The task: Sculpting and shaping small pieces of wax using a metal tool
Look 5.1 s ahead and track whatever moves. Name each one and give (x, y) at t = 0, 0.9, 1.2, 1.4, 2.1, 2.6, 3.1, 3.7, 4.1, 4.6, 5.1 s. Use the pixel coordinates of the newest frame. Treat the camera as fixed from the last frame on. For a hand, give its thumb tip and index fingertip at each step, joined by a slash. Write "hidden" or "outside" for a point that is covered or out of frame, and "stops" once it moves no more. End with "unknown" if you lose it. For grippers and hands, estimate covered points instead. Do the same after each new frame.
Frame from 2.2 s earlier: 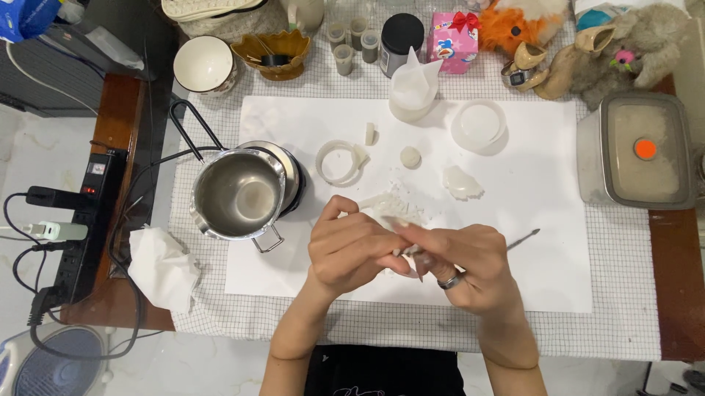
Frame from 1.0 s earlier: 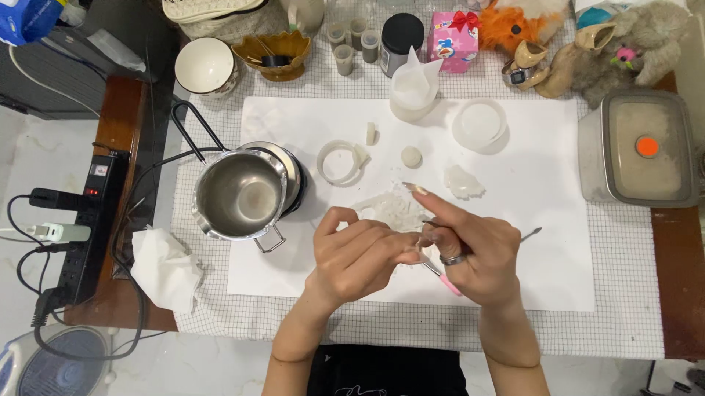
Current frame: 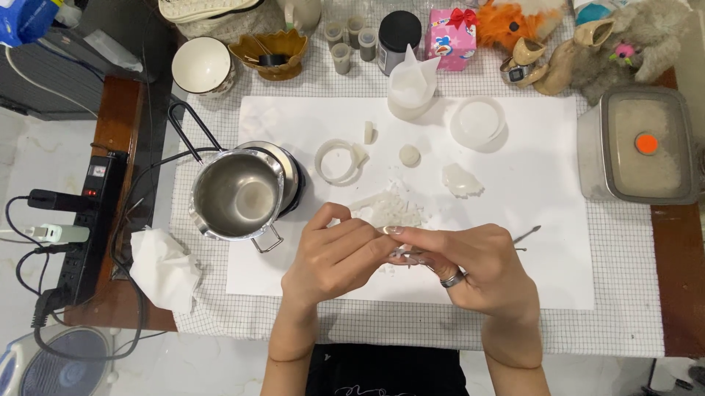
metal sculpting tool: (414, 253) (534, 252) (544, 253) (420, 222) (425, 223) (458, 213) (467, 210) (449, 222) (427, 239) (426, 234) (420, 243)
small white wax piece: (399, 252) (393, 249) (396, 235) (393, 235) (413, 218) hidden hidden hidden hidden (405, 233) (395, 236)
left hand: (400, 250)/(391, 247) (399, 251)/(394, 249) (399, 235)/(399, 240) (406, 234)/(406, 239) (406, 213)/(402, 220) (400, 225)/(416, 221) (400, 216)/(414, 215) (398, 218)/(421, 210) (403, 239)/(419, 221) (404, 236)/(415, 215) (404, 241)/(412, 214)
right hand: (430, 257)/(409, 237) (433, 240)/(397, 233) (441, 227)/(404, 216) (442, 211)/(420, 205) (450, 206)/(430, 208) (467, 210)/(471, 201) (477, 208)/(479, 201) (463, 221)/(454, 210) (431, 238)/(433, 236) (432, 229)/(433, 226) (422, 238)/(420, 233)

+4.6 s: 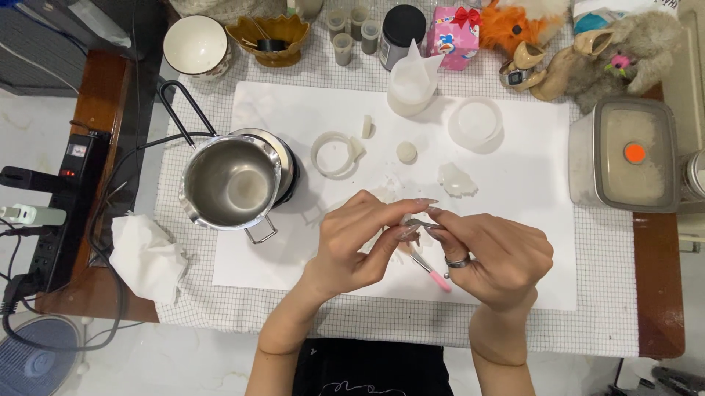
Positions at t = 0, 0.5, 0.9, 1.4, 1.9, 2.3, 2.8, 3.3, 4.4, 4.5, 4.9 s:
metal sculpting tool: (430, 225) (423, 234) (424, 235) (426, 240) (429, 242) (427, 243) (430, 246) (445, 231) (423, 247) (422, 247) (433, 238)
small white wax piece: (410, 223) (399, 226) (400, 227) (401, 234) (406, 240) (405, 242) (401, 238) (398, 233) (400, 250) (400, 250) (410, 245)
left hand: (408, 226)/(422, 205) (407, 232)/(419, 204) (407, 235)/(419, 210) (412, 239)/(426, 211) (412, 243)/(426, 226) (411, 243)/(428, 231) (418, 247)/(437, 237) (406, 244)/(420, 211) (416, 253)/(429, 237) (414, 251)/(428, 237) (422, 255)/(435, 227)
right hand: (437, 220)/(436, 217) (426, 229)/(423, 224) (432, 231)/(429, 226) (441, 233)/(432, 227) (442, 232)/(437, 232) (438, 235)/(432, 228) (440, 239)/(438, 237) (457, 227)/(454, 222) (437, 243)/(433, 232) (435, 240)/(430, 232) (438, 237)/(436, 230)

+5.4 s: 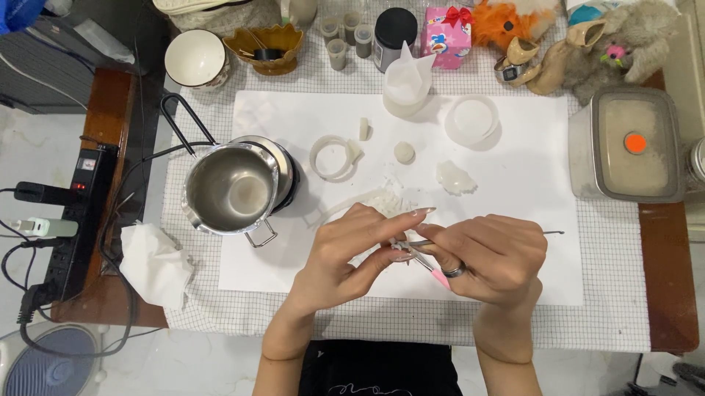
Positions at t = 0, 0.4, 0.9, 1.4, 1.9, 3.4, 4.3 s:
metal sculpting tool: (419, 243) (419, 244) (422, 239) (419, 248) (420, 248) (419, 245) (433, 238)
left hand: (410, 251)/(420, 213) (407, 251)/(424, 222) (412, 250)/(428, 224) (415, 259)/(424, 228) (410, 255)/(421, 249) (383, 241)/(414, 232) (419, 254)/(434, 220)
right hand: (427, 239)/(428, 235) (427, 239)/(431, 238) (433, 237)/(433, 242) (427, 245)/(430, 246) (418, 241)/(416, 233) (426, 241)/(424, 230) (441, 234)/(441, 226)

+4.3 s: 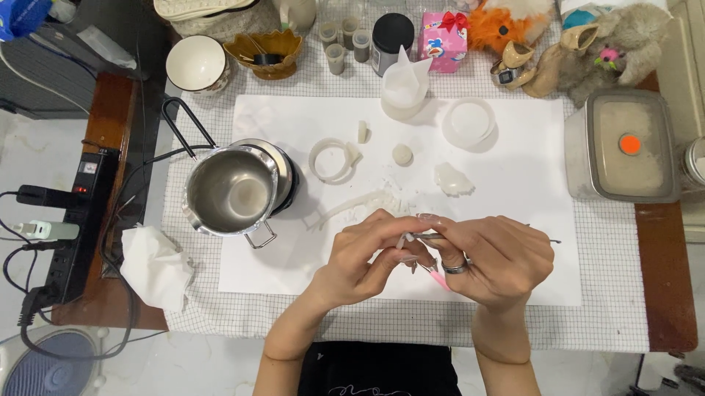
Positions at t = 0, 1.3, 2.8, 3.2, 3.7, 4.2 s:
metal sculpting tool: (430, 236) (416, 237) (403, 238) (403, 241) (413, 244) (412, 246)
left hand: (416, 252)/(430, 218) (396, 236)/(395, 246) (407, 240)/(401, 233) (403, 243)/(400, 244) (415, 247)/(405, 247) (403, 245)/(400, 246)
right hand: (437, 232)/(438, 225) (421, 232)/(420, 219) (423, 247)/(395, 220) stops

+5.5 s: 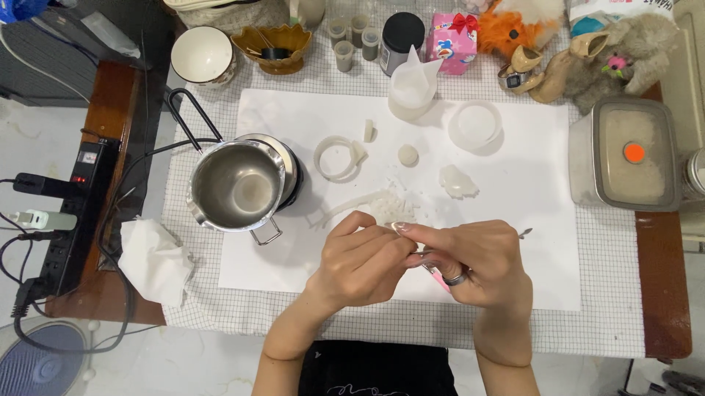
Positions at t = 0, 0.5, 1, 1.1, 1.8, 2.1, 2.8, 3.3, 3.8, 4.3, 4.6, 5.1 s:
metal sculpting tool: (424, 252) (424, 245) (425, 255) (422, 249) (419, 253) (418, 252) (416, 253) (418, 259) (416, 254) (433, 223) (431, 226) (429, 229)
small white wax piece: hidden hidden hidden hidden hidden hidden (404, 251) (406, 260) (404, 252) (392, 231) (386, 219) (395, 232)
left hand: (421, 256)/(416, 253) (420, 245)/(417, 242) (422, 255)/(417, 252) (424, 252)/(416, 248) (420, 255)/(413, 248) (417, 254)/(413, 251) (423, 265)/(422, 236) (424, 266)/(426, 246) (417, 258)/(414, 245) (357, 210)/(375, 233) (394, 222)/(404, 213) (414, 246)/(405, 248)
right hand: (426, 254)/(408, 230) (425, 247)/(418, 239) (432, 256)/(420, 253) (432, 251)/(420, 248) (426, 257)/(420, 259) (421, 256)/(418, 254) (423, 258)/(424, 263) (423, 260)/(423, 263) (415, 259)/(411, 252) (434, 226)/(436, 199) (443, 234)/(420, 209) (444, 228)/(416, 206)

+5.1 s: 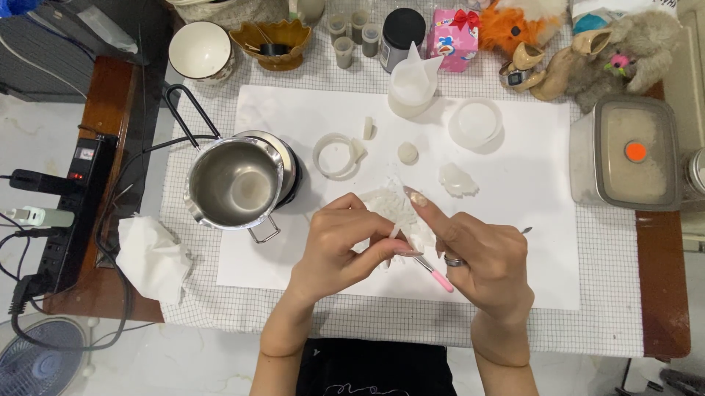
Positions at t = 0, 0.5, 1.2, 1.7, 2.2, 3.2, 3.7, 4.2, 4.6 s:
metal sculpting tool: (430, 228) (427, 232) (406, 249) (413, 255) (530, 256) (413, 268) (417, 261) (413, 268) (410, 260)
small white wax piece: (395, 231) (397, 234) (397, 245) (400, 252) (401, 254) (401, 267) (401, 257) (401, 266) (402, 259)
left hand: (414, 245)/(406, 247) (417, 247)/(399, 253) (417, 257)/(389, 265) (417, 258)/(395, 268) (416, 261)/(392, 274) (411, 268)/(382, 273) (418, 267)/(390, 255) (412, 273)/(383, 272) (411, 262)/(376, 271)
right hand: (444, 227)/(416, 204) (440, 235)/(417, 206) (425, 262)/(398, 232) (428, 258)/(406, 221) (429, 258)/(400, 242) (423, 266)/(401, 235) (437, 259)/(407, 228) (449, 271)/(395, 241) (453, 273)/(399, 233)

